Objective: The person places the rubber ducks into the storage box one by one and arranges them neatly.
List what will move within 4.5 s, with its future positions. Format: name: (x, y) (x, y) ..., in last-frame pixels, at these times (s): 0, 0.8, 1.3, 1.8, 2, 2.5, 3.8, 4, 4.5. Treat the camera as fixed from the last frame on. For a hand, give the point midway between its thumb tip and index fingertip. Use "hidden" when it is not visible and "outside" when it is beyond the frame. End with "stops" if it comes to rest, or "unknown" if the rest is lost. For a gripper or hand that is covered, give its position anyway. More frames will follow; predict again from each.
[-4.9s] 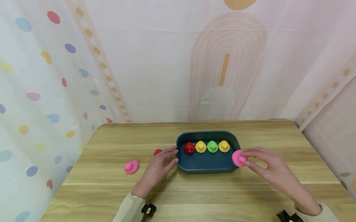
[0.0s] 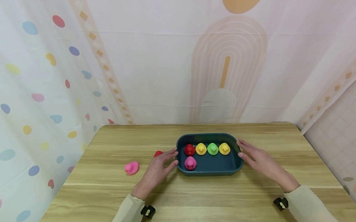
pink rubber duck: (132, 168) (132, 168) (132, 168) (132, 168) (132, 167) (131, 168) (173, 160) (182, 161) (197, 158)
left hand: (170, 157) (156, 154) (132, 154) (125, 162) (124, 165) (123, 167) (163, 159) (173, 160) (190, 158)

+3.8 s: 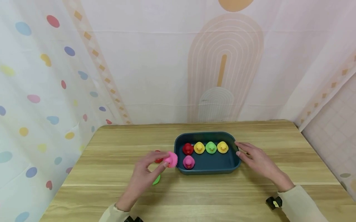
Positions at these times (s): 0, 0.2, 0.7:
pink rubber duck: (171, 160) (180, 160) (195, 157)
left hand: (161, 159) (171, 159) (188, 157)

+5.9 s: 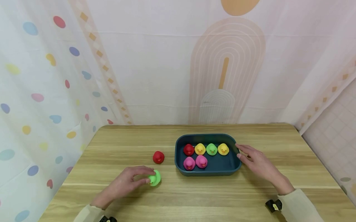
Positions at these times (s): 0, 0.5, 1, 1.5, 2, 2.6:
green rubber duck: (155, 178) (160, 171) (166, 163) (176, 159) (191, 156) (206, 158)
left hand: (146, 176) (151, 170) (156, 164) (166, 160) (180, 157) (195, 156)

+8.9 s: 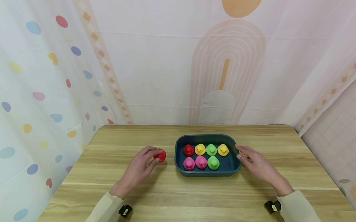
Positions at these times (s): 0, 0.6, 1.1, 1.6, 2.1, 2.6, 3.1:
red rubber duck: (160, 155) (166, 155) (173, 155) (184, 153) (200, 154) (212, 154) (220, 155)
left hand: (153, 156) (159, 156) (166, 155) (177, 154) (193, 155) (205, 154) (212, 153)

